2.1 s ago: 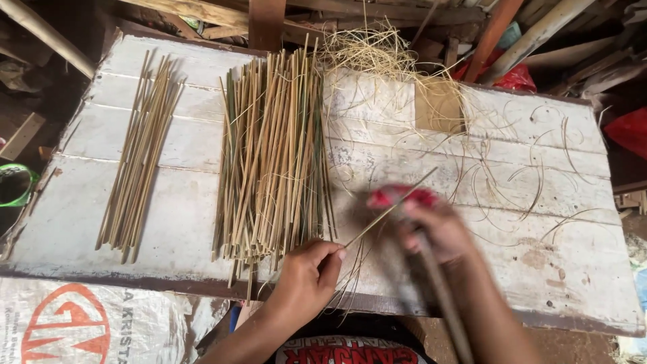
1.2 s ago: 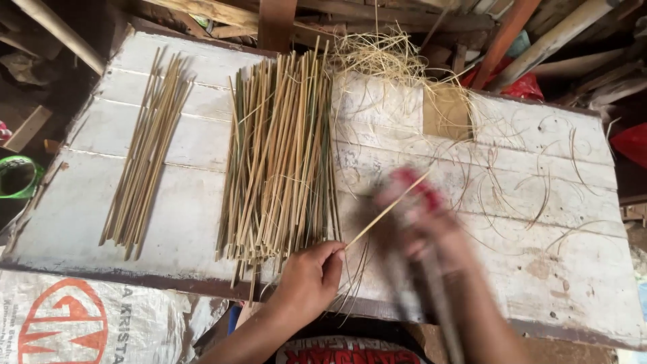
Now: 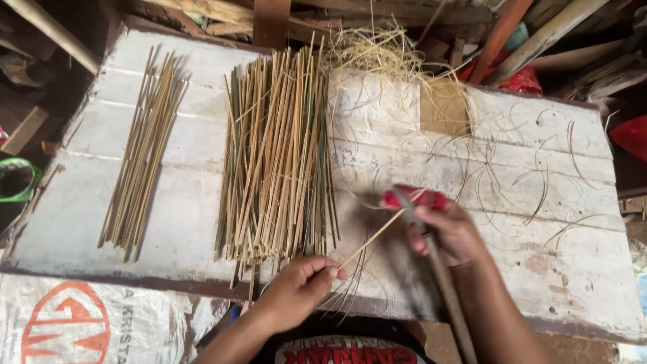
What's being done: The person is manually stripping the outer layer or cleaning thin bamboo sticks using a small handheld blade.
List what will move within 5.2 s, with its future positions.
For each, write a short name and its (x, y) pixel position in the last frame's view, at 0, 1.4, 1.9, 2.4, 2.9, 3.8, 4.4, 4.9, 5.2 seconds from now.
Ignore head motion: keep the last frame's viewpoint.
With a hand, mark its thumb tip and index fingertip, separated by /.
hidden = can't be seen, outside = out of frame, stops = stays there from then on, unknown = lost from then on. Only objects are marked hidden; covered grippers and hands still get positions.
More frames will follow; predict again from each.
long-handled knife: (438, 268) (382, 293) (407, 284) (448, 274) (440, 269) (390, 286) (385, 288) (482, 254) (383, 284)
red cloth: (414, 200) (358, 239) (383, 219) (448, 200) (436, 198) (364, 223) (358, 226) (484, 170) (353, 216)
thin bamboo stick: (352, 257) (322, 259) (296, 276) (334, 161) (372, 211) (357, 225) (358, 223) (348, 232) (341, 230)
left hand: (333, 274)/(346, 277) (333, 254)/(340, 252) (328, 262)/(333, 259) (336, 172)/(343, 176) (334, 225)/(345, 216) (332, 250)/(340, 249) (330, 242)/(337, 240) (303, 263)/(308, 256) (331, 236)/(338, 234)
right hand: (418, 212)/(395, 199) (351, 260)/(351, 267) (383, 231)/(369, 211) (448, 217)/(435, 200) (435, 212)/(423, 192) (359, 243)/(347, 222) (349, 244)/(339, 233) (487, 182)/(485, 171) (346, 234)/(340, 231)

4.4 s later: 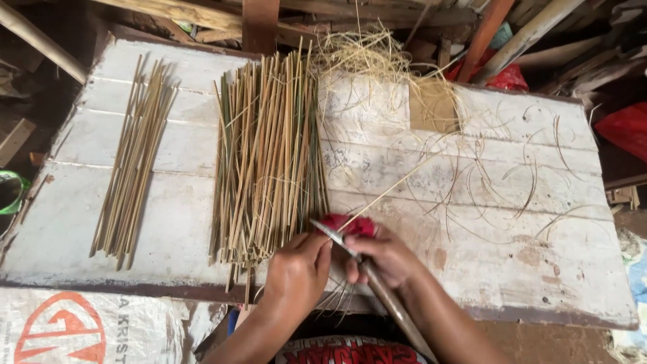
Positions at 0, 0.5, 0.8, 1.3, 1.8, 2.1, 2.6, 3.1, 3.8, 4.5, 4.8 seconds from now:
long-handled knife: (378, 286) (472, 248) (376, 281) (434, 258) (406, 269) (388, 275) (420, 257) (321, 191) (317, 181) (423, 248) (435, 263)
red cloth: (350, 225) (471, 165) (344, 215) (409, 189) (382, 198) (360, 209) (408, 184) (254, 98) (255, 91) (411, 189) (422, 186)
thin bamboo stick: (349, 222) (339, 232) (333, 229) (329, 242) (277, 275) (272, 274) (258, 282) (192, 189) (139, 168) hidden hidden
thin bamboo stick: hidden hidden hidden hidden hidden hidden hidden hidden hidden (256, 152) (313, 207)
left hand: (322, 242)/(329, 240) (296, 264)/(300, 256) (323, 236)/(329, 234) (285, 271)/(288, 268) (314, 253)/(319, 256) (312, 246)/(316, 248) (297, 247)/(303, 253) (173, 223)/(175, 214) (149, 190)/(142, 189) (247, 182)/(246, 177) (303, 221)/(321, 203)
right hand: (341, 244)/(331, 233) (474, 177)/(472, 166) (338, 233)/(332, 231) (411, 198)/(390, 191) (382, 206)/(361, 197) (359, 219)/(353, 215) (402, 196)/(391, 175) (248, 106)/(244, 103) (253, 102)/(249, 94) (409, 207)/(400, 186) (432, 202)/(405, 175)

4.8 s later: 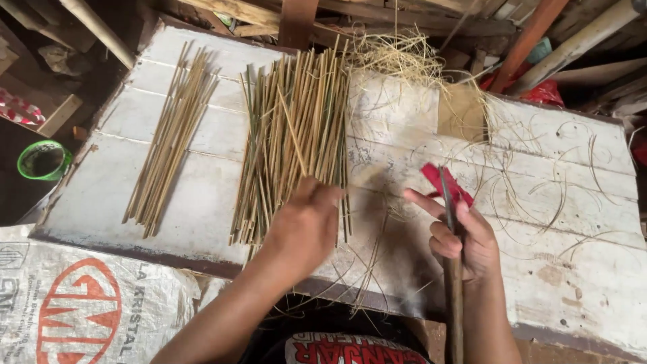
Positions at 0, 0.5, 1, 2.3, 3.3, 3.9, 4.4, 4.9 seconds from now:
long-handled knife: (454, 263) (493, 271) (468, 270) (442, 278) (401, 287) (440, 277) stops
red cloth: (448, 186) (516, 199) (478, 202) (417, 210) (377, 225) (412, 204) stops
thin bamboo stick: (339, 194) (442, 212) (425, 214) (374, 238) (380, 222) (361, 237) (365, 236) (360, 238)
left hand: (328, 206)/(346, 191) (341, 236)/(330, 234) (338, 187)/(344, 169) (354, 260)/(361, 250) (348, 249)/(355, 237) (338, 261)/(345, 257) (342, 258)/(346, 255) (349, 251)/(356, 242)
right hand: (457, 202)/(431, 174) (510, 211)/(502, 187) (470, 211)/(449, 205) (417, 220)/(395, 202) (372, 241)/(360, 225) (407, 212)/(393, 204) (409, 213)/(390, 202) (411, 219)/(391, 206)

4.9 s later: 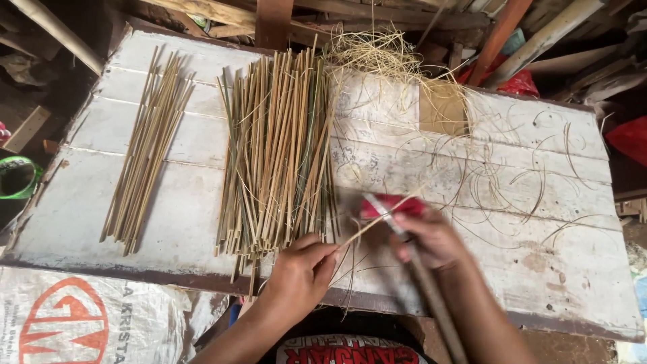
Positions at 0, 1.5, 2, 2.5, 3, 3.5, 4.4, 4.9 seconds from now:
long-handled knife: (423, 275) (397, 281) (393, 279) (390, 279) (388, 282) (383, 284) (436, 269) (384, 287)
red cloth: (392, 206) (370, 217) (367, 213) (363, 215) (360, 218) (360, 220) (424, 199) (360, 230)
thin bamboo stick: (346, 243) (358, 225) (360, 222) (350, 226) (344, 229) (355, 222) (342, 243) (299, 273)
left hand: (335, 256)/(342, 247) (334, 246)/(335, 240) (333, 241)/(337, 238) (332, 238)/(335, 235) (333, 237)/(334, 235) (337, 230)/(335, 233) (305, 265)/(323, 240) (334, 248)/(334, 248)
right hand: (396, 220)/(375, 208) (365, 229)/(351, 213) (367, 230)/(349, 211) (361, 231)/(359, 233) (360, 235)/(353, 231) (354, 237)/(352, 242) (420, 208)/(406, 193) (354, 243)/(356, 254)

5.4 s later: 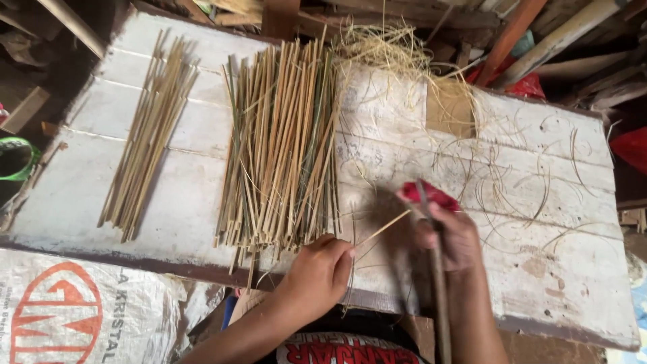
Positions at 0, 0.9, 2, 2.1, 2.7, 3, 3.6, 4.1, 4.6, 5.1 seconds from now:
long-handled knife: (437, 268) (441, 267) (468, 263) (400, 286) (390, 284) (462, 254) (382, 286) (397, 280) (381, 285) (396, 282)
red cloth: (429, 196) (433, 196) (473, 170) (377, 218) (366, 226) (458, 165) (359, 228) (370, 220) (357, 228) (368, 218)
thin bamboo stick: (313, 271) (339, 175) (356, 236) (358, 230) (354, 231) (353, 234) (343, 240) (347, 240) (347, 234) (347, 233)
left hand: (351, 255)/(351, 261) (314, 171)/(323, 169) (339, 248)/(341, 244) (344, 244)/(349, 240) (338, 247)/(346, 248) (335, 253)/(340, 259) (332, 251)/(343, 247) (334, 257)/(344, 252) (333, 246)/(342, 240) (333, 248)/(338, 241)
right hand: (427, 208)/(410, 181) (438, 210)/(416, 197) (442, 182)/(437, 161) (372, 240)/(345, 211) (360, 240)/(358, 244) (445, 177)/(447, 175) (353, 247)/(356, 265) (369, 240)/(354, 213) (351, 249)/(340, 246) (362, 238)/(352, 219)

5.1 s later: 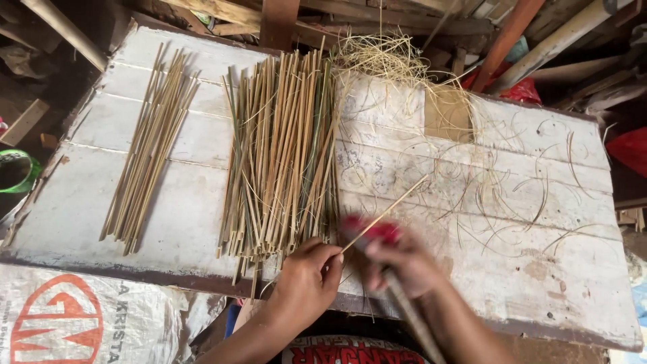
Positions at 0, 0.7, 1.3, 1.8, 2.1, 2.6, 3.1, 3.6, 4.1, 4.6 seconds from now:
long-handled knife: (399, 293) (463, 259) (440, 273) (451, 271) (442, 275) (446, 270) (457, 260) (456, 261) (431, 273) (460, 257)
red cloth: (370, 230) (452, 178) (421, 190) (441, 182) (420, 199) (424, 193) (442, 182) (447, 179) (411, 201) (461, 175)
thin bamboo stick: (350, 245) (356, 246) (347, 242) (346, 241) (349, 242) (345, 244) (347, 242) (335, 245) (332, 245) (311, 257)
left hand: (336, 259)/(340, 253) (332, 263)/(339, 262) (330, 253)/(334, 253) (328, 254)/(329, 254) (333, 254)/(335, 256) (330, 259)/(331, 257) (330, 251)/(333, 255) (314, 251)/(321, 258) (317, 249)/(318, 256) (324, 250)/(327, 245)
right hand: (365, 250)/(354, 230) (450, 185)/(432, 175) (419, 213)/(415, 189) (435, 198)/(434, 178) (414, 207)/(397, 195) (420, 198)/(402, 187) (437, 187)/(419, 174) (445, 196)/(432, 165) (409, 211)/(399, 202) (460, 183)/(441, 158)

